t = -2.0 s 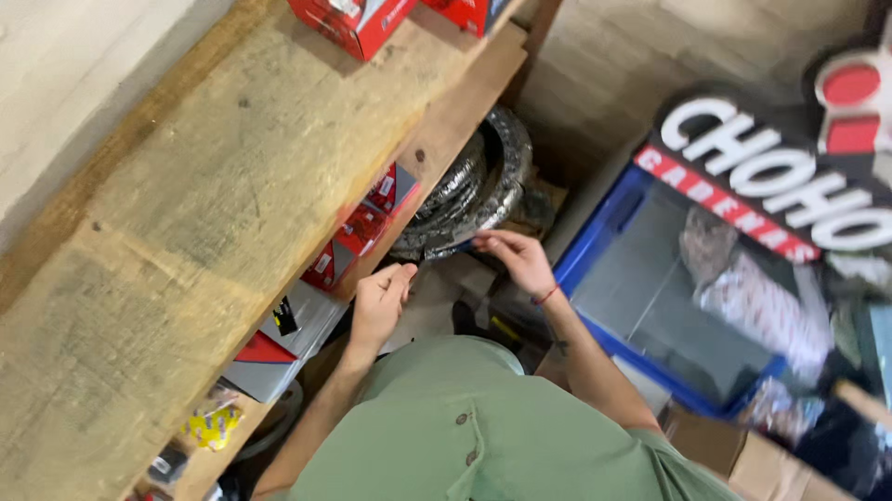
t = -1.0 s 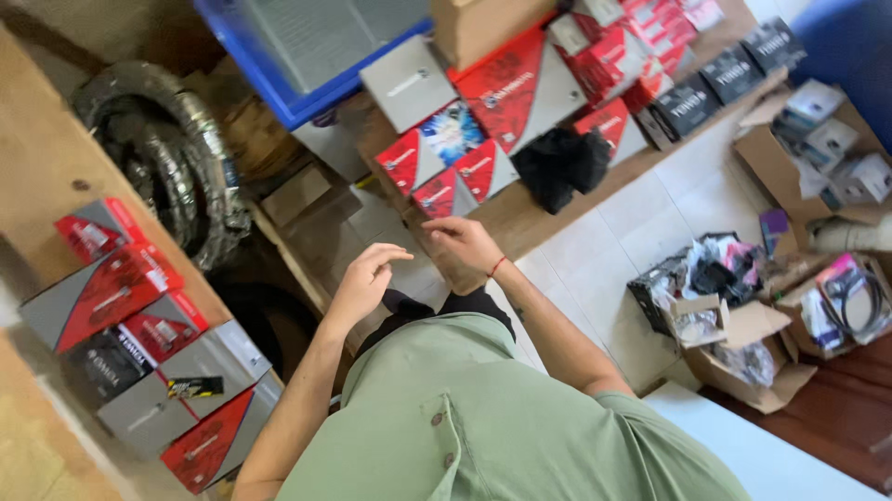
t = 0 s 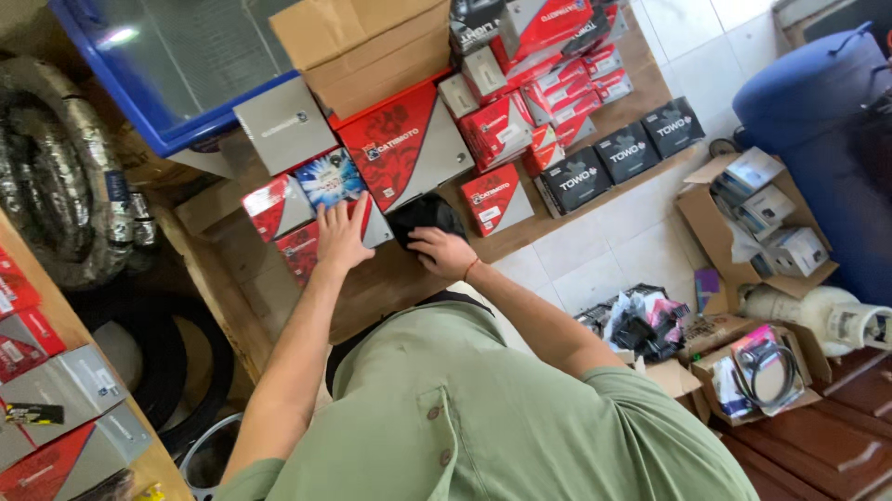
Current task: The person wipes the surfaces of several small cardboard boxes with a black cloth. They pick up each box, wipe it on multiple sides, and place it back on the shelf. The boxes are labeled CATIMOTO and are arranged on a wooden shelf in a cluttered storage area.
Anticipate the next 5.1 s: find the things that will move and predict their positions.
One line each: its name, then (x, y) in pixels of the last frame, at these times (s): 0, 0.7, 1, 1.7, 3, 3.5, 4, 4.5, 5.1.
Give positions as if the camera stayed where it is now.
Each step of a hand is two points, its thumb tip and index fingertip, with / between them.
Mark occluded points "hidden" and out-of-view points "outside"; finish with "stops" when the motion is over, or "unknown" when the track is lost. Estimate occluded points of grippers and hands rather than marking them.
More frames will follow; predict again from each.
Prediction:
black cloth: (424, 220) (447, 227) (447, 227) (447, 227) (472, 218) (491, 215) (491, 215) (490, 217) (462, 171)
red and grey CATIMOTO box: (496, 199) (495, 194) (509, 215) (545, 183) (369, 247) (357, 255) (356, 231) (337, 239) (315, 270)
left hand: (371, 256)/(364, 191) (398, 248)/(391, 224) (406, 254)/(410, 239) (405, 253)/(413, 239) (369, 255)/(347, 227) (363, 258)/(340, 242) (353, 252)/(341, 237) (342, 258)/(320, 238) (383, 237)/(392, 230)
right hand: (418, 256)/(408, 247) (487, 203)/(516, 206) (505, 222)/(533, 223) (555, 193)/(565, 185) (474, 232)/(478, 217) (419, 238)/(408, 219) (393, 230)/(402, 205) (428, 231)/(435, 191) (475, 177)/(478, 155)

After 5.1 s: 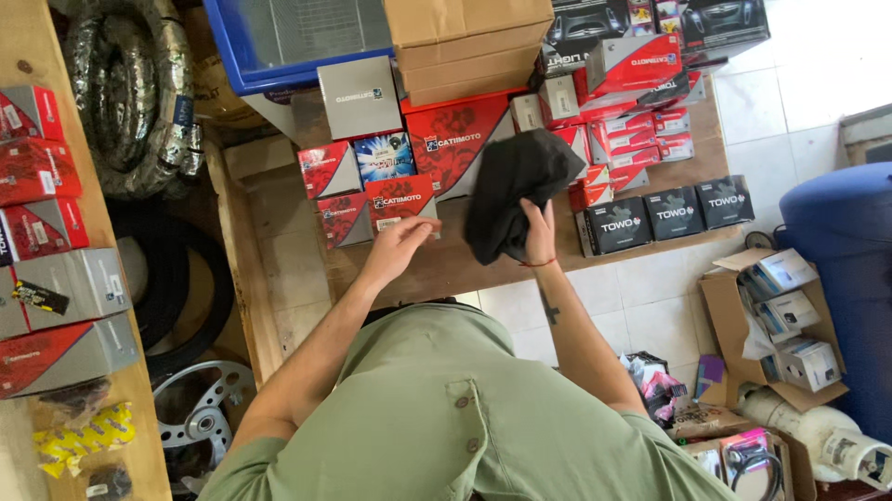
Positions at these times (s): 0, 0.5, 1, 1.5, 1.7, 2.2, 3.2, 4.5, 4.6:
black cloth: (516, 188) (457, 200) (428, 184) (429, 200) (433, 193) (446, 200) (428, 184) (436, 221) (438, 220)
red and grey CATIMOTO box: (403, 207) (403, 207) (403, 207) (403, 207) (403, 207) (403, 207) (403, 207) (387, 215) (389, 215)
left hand: (428, 226)/(438, 222) (448, 208)/(435, 205) (445, 230)/(430, 199) (430, 210)/(406, 190) (412, 191)/(411, 179) (462, 254)/(428, 174) (444, 233)/(409, 173) (388, 220)/(371, 219) (394, 224)/(375, 224)
right hand: (525, 197)/(533, 178) (463, 225)/(468, 234) (442, 235)/(446, 211) (440, 219)/(448, 198) (418, 232)/(432, 198) (444, 195)/(458, 195) (441, 207)/(453, 197) stops

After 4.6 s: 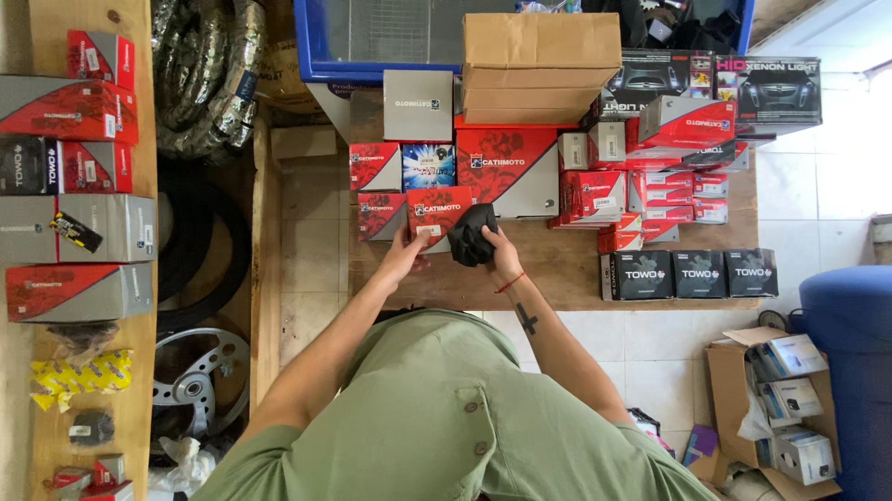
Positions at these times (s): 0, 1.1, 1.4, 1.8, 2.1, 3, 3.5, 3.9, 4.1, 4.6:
black cloth: (472, 234) (455, 188) (491, 205) (476, 190) (520, 186) (503, 222) (526, 181) (517, 173) (501, 210) (502, 170)
red and grey CATIMOTO box: (440, 218) (464, 236) (466, 227) (484, 252) (457, 225) (430, 175) (467, 194) (462, 210) (444, 195) (446, 211)
left hand: (431, 229)/(410, 226) (462, 257)/(451, 223) (454, 258)/(441, 222) (456, 270)/(458, 236) (437, 251)/(436, 217) (423, 208)/(413, 189) (466, 243)/(457, 198) (451, 204)/(419, 167) (428, 191)/(397, 163) (434, 206)/(403, 174)
right hand: (483, 223)/(486, 212) (471, 206)/(455, 172) (516, 235)/(480, 214) (479, 204)/(465, 188) (513, 189)/(515, 164) (510, 219)/(513, 213) (485, 186)/(512, 172) (504, 175)/(502, 177) (500, 210)/(490, 215) (498, 177)/(489, 180)

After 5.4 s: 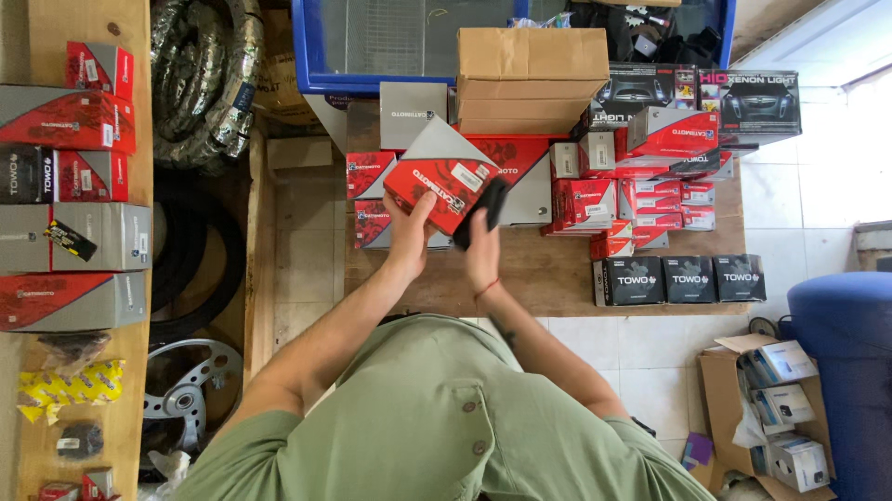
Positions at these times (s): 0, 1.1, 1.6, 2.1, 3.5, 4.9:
black cloth: (484, 210) (505, 226) (499, 234) (510, 222) (499, 221) (493, 190)
red and grey CATIMOTO box: (440, 175) (454, 211) (451, 245) (469, 203) (459, 211) (476, 237)
left hand: (432, 191)/(393, 181) (440, 198)/(426, 164) (452, 223)/(457, 194) (461, 196)/(420, 161) (463, 270)/(437, 177) (474, 297)/(461, 201)
right hand: (473, 204)/(470, 198) (510, 198)/(496, 202) (470, 240)/(468, 235) (483, 207)/(491, 201) (500, 175)/(473, 186) (477, 201)/(477, 181)

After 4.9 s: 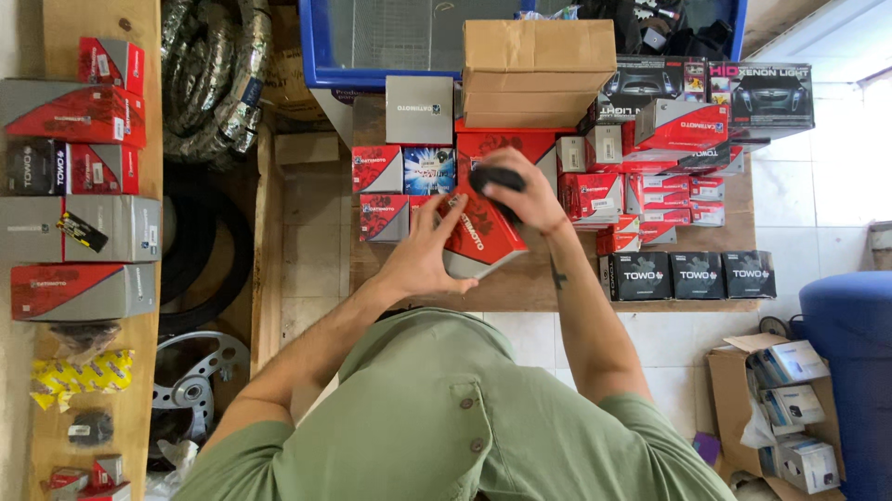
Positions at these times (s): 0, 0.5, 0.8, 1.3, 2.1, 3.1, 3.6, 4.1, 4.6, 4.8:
black cloth: (496, 184) (507, 214) hidden hidden (517, 216) (512, 219) (482, 229) (516, 205) (511, 218) (481, 213)
red and grey CATIMOTO box: (478, 231) (466, 210) (477, 204) (482, 205) (478, 201) (444, 183) (462, 176) (461, 200) (427, 166) (444, 166)
left hand: (476, 291)/(464, 194) (467, 268)/(443, 173) (479, 268)/(459, 171) (482, 268)/(461, 174) (484, 257)/(441, 163) (433, 189)/(400, 165) (464, 203)/(420, 182) (461, 197)/(423, 159) (423, 162)/(376, 151) (437, 170)/(386, 162)
right hand: (480, 195)/(480, 175) (492, 201)/(489, 201) (477, 209)/(473, 204) (502, 178)/(471, 181) (495, 199)/(513, 174) (528, 206)/(533, 195) (476, 188)/(502, 177) (503, 179)/(507, 164) (515, 193)/(509, 183) (488, 195)/(513, 182)

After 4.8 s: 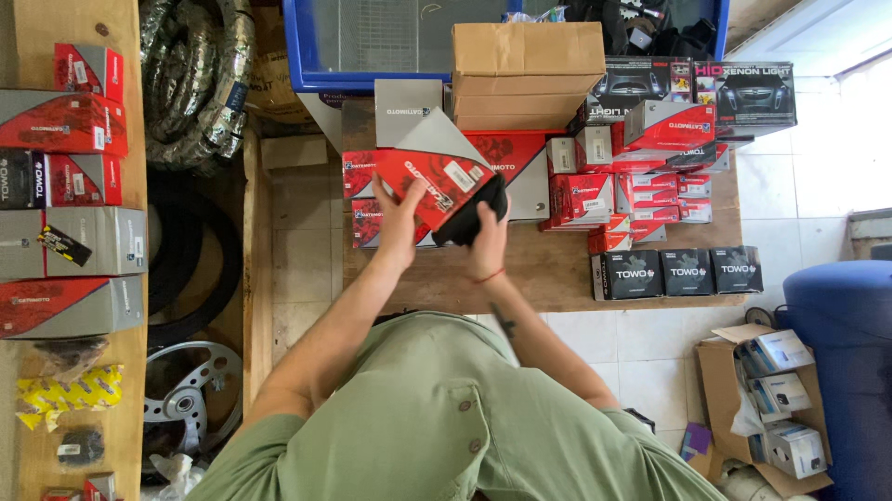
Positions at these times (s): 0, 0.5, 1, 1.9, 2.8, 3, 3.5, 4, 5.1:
black cloth: (472, 216) (517, 189) (509, 187) (500, 206) (500, 246) (507, 197) (483, 248) (468, 256) (468, 276)
red and grey CATIMOTO box: (435, 170) (439, 181) (463, 230) (448, 209) (452, 207) (464, 215) (456, 197) (453, 201) (457, 205)
left hand: (428, 174)/(376, 167) (427, 185)/(388, 172) (454, 228)/(441, 181) (433, 215)/(417, 183) (437, 213)/(424, 183) (449, 218)/(437, 187) (438, 199)/(426, 178) (468, 245)/(420, 159) (467, 253)/(429, 165)
right hand: (479, 198)/(503, 184) (518, 173)/(530, 165) (494, 176)/(491, 158) (505, 189)/(493, 189) (491, 194)/(467, 200) (504, 178)/(479, 179) (481, 195)/(462, 198) (473, 215)/(471, 211) (453, 256)/(453, 250)

